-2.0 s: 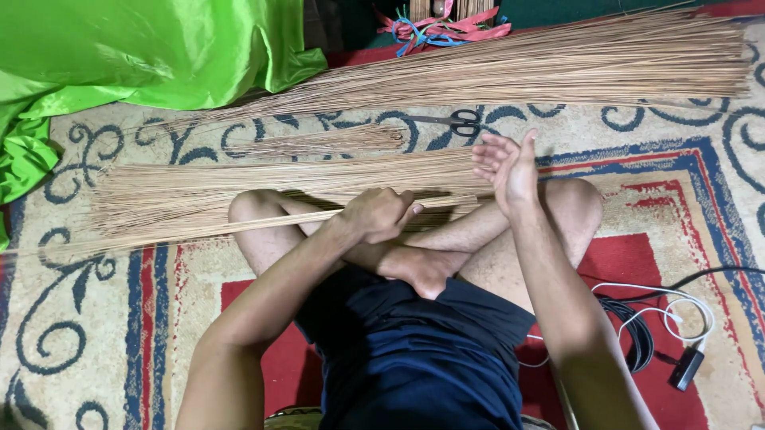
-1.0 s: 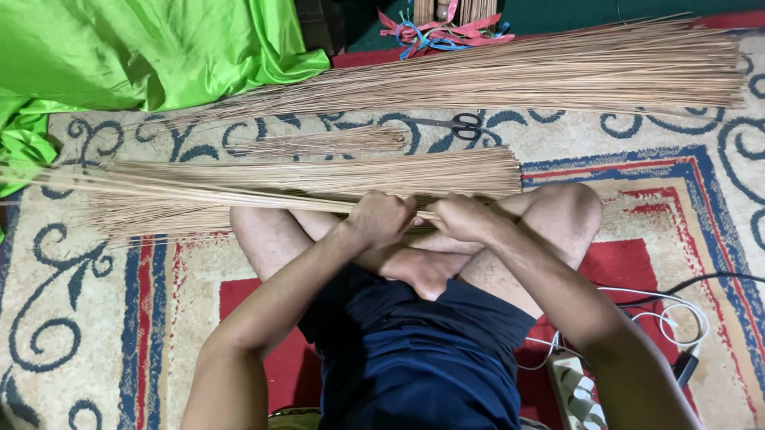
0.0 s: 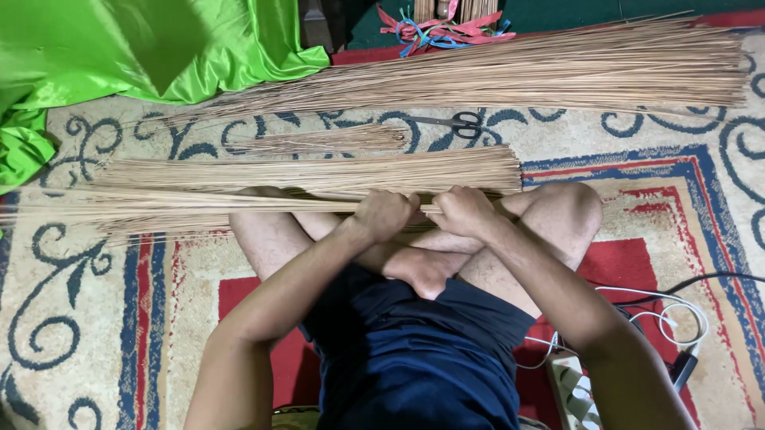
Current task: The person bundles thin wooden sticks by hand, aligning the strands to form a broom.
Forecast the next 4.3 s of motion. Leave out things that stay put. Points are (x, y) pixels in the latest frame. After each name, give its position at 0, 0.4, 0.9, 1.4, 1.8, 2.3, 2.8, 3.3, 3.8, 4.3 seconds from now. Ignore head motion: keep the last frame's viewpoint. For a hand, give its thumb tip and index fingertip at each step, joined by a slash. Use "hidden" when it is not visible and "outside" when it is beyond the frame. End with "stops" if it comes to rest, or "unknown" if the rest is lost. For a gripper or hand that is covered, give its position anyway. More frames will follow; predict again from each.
small bundle of thin wooden sticks: (269, 204) (267, 230) (266, 224) (257, 222) (220, 241) (220, 239) (221, 240) (219, 241) (244, 237) (253, 229)
single thin wooden stick: hidden hidden hidden hidden hidden hidden hidden hidden (304, 187) (284, 207)
left hand: (403, 210)/(404, 211) (404, 214)/(406, 210) (409, 213)/(402, 207) (397, 216)/(390, 208) (359, 214)/(348, 206) (364, 209)/(349, 206) (363, 209)/(350, 207) (359, 212)/(349, 206) (375, 179)/(364, 179) (410, 181)/(398, 179)
right hand: (430, 217)/(443, 214) (437, 209)/(444, 207) (503, 142)/(448, 155) (491, 140)/(452, 150) (460, 191)/(462, 184) (461, 198)/(456, 196) (460, 198)/(457, 199) (455, 198)/(452, 191) (467, 183)/(461, 178) (442, 192)/(433, 191)

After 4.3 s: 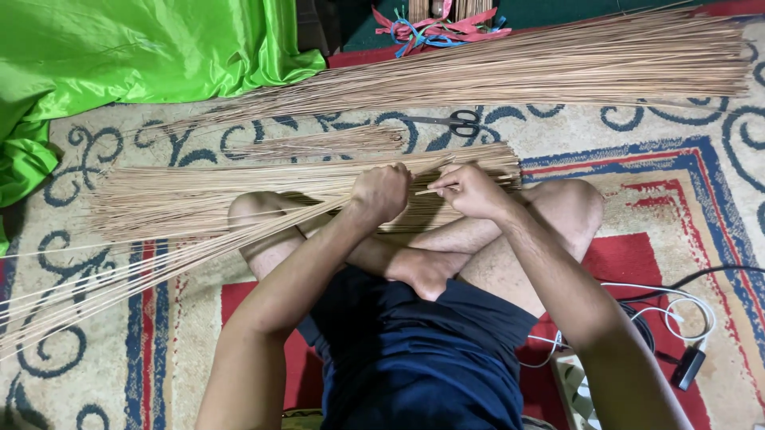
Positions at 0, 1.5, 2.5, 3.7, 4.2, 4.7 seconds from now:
small bundle of thin wooden sticks: (251, 234) (281, 256) (281, 256) (267, 211) (268, 209) (268, 191)
left hand: (406, 184)/(395, 181) (424, 184)/(415, 192) (430, 204)/(414, 200) (420, 205)/(404, 206) (429, 212)/(416, 210) (423, 221)/(415, 214)
right hand: (438, 194)/(429, 193) (458, 171)/(472, 158) (461, 170)/(472, 163) (560, 153)/(511, 147) (493, 154)/(442, 165) (433, 235)/(439, 240)

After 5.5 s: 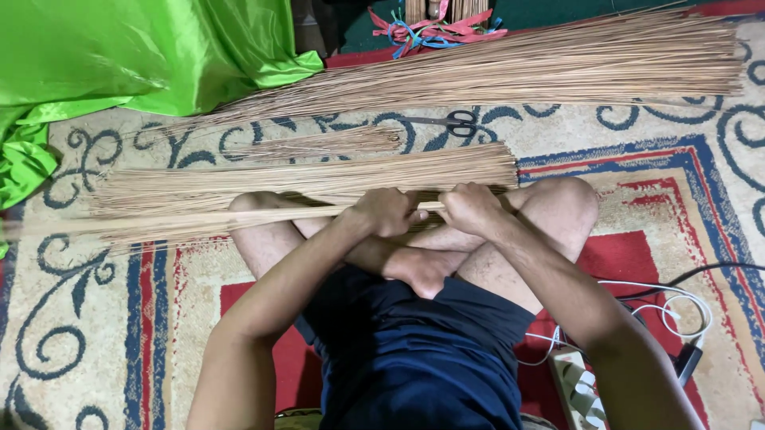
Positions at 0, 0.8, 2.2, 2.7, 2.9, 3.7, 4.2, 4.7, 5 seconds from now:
small bundle of thin wooden sticks: (265, 215) (265, 217) (219, 225) (220, 226) (220, 228) (223, 229) (277, 195) (278, 202) (278, 211)
single thin wooden stick: hidden hidden hidden hidden hidden hidden (295, 185) (284, 194) (284, 207)
left hand: (427, 216)/(403, 217) (403, 210)/(402, 207) (363, 212)/(353, 210) (367, 212)/(356, 209) (369, 212)/(356, 211) (360, 206)/(355, 203) (405, 157)/(401, 154) (408, 177)/(405, 173) (401, 177)/(394, 176)
right hand: (438, 211)/(452, 213) (438, 206)/(449, 202) (462, 182)/(462, 176) (462, 186)/(463, 179) (465, 184)/(464, 181) (462, 184)/(463, 179) (461, 176)/(455, 172) (462, 184)/(455, 177) (480, 168)/(485, 160)

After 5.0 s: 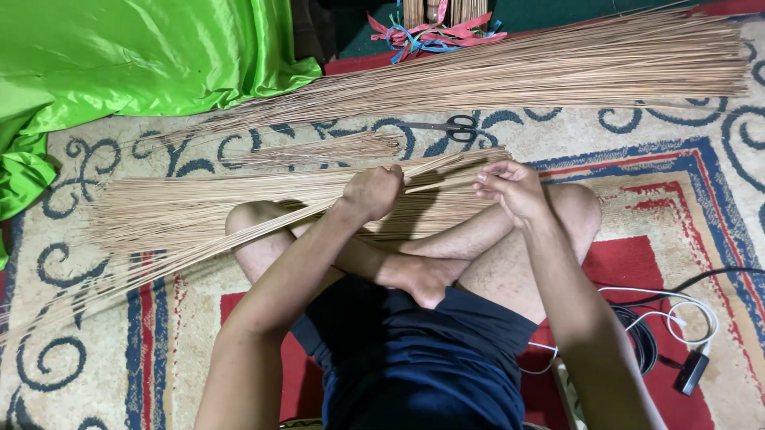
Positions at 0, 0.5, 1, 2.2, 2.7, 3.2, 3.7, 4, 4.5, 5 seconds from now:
small bundle of thin wooden sticks: (275, 223) (272, 219) (272, 220) (270, 211) (261, 210) (264, 207) (264, 208) (264, 211) (262, 196) (266, 179)
left hand: (399, 187)/(392, 185) (411, 191)/(403, 191) (414, 191)/(405, 191) (412, 201)/(400, 197) (410, 211)/(398, 203) (414, 219)/(400, 210) (415, 218)/(405, 209) (405, 215)/(402, 212) (410, 213)/(403, 207) (409, 202)/(409, 195)
right hand: (480, 177)/(484, 168) (461, 182)/(480, 169) (461, 178)/(479, 165) (489, 178)/(491, 166) (548, 139)/(497, 132) (473, 155)/(449, 158) (441, 219)/(444, 216) (446, 200)/(435, 184) (442, 215)/(445, 216) (434, 217)/(446, 226)

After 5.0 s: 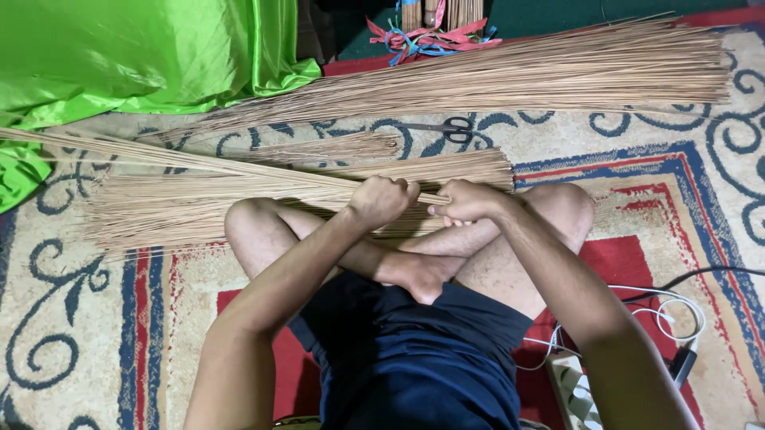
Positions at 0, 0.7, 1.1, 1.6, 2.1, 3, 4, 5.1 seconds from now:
small bundle of thin wooden sticks: (269, 173) (267, 191) (266, 203) (262, 208) (229, 217) (218, 233) (217, 233) (261, 234)
left hand: (409, 199)/(409, 192) (408, 203)/(406, 201) (400, 203)/(398, 204) (393, 211)/(394, 205) (363, 210)/(359, 197) (357, 209)/(347, 209) (353, 210)/(345, 210) (400, 187)/(389, 187)
right hand: (434, 213)/(446, 223) (438, 212)/(448, 208) (434, 213)/(446, 194) (529, 140)/(479, 145) (506, 142)/(482, 155) (460, 175)/(458, 171) (464, 183)/(464, 178) (485, 186)/(482, 177)

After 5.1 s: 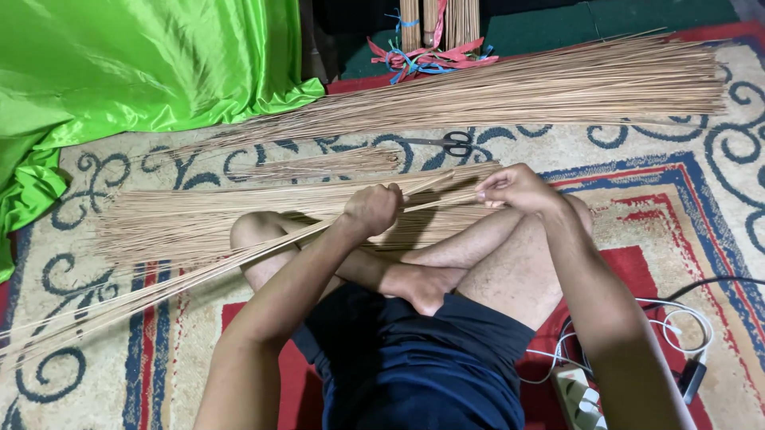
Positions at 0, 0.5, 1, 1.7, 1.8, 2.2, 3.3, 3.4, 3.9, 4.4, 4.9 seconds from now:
small bundle of thin wooden sticks: (263, 248) (271, 258) (282, 252) (282, 253) (282, 253) (283, 253) (278, 239) (277, 239) (273, 232) (266, 221) (272, 203)
left hand: (398, 201)/(388, 200) (400, 207)/(390, 209) (416, 203)/(407, 207) (418, 203)/(408, 209) (420, 209)/(407, 211) (422, 215)/(406, 212) (411, 212)/(398, 226) (410, 214)/(395, 227) (421, 228)/(405, 228) (412, 231)/(400, 224) (416, 231)/(403, 223)
right hand: (481, 199)/(478, 190) (467, 187)/(488, 173) (455, 188)/(475, 173) (452, 189)/(474, 173) (451, 189)/(473, 174) (452, 188)/(474, 174) (461, 199)/(459, 199) (462, 199)/(460, 198) (525, 156)/(481, 159) (516, 155)/(470, 159) (433, 242)/(430, 235)

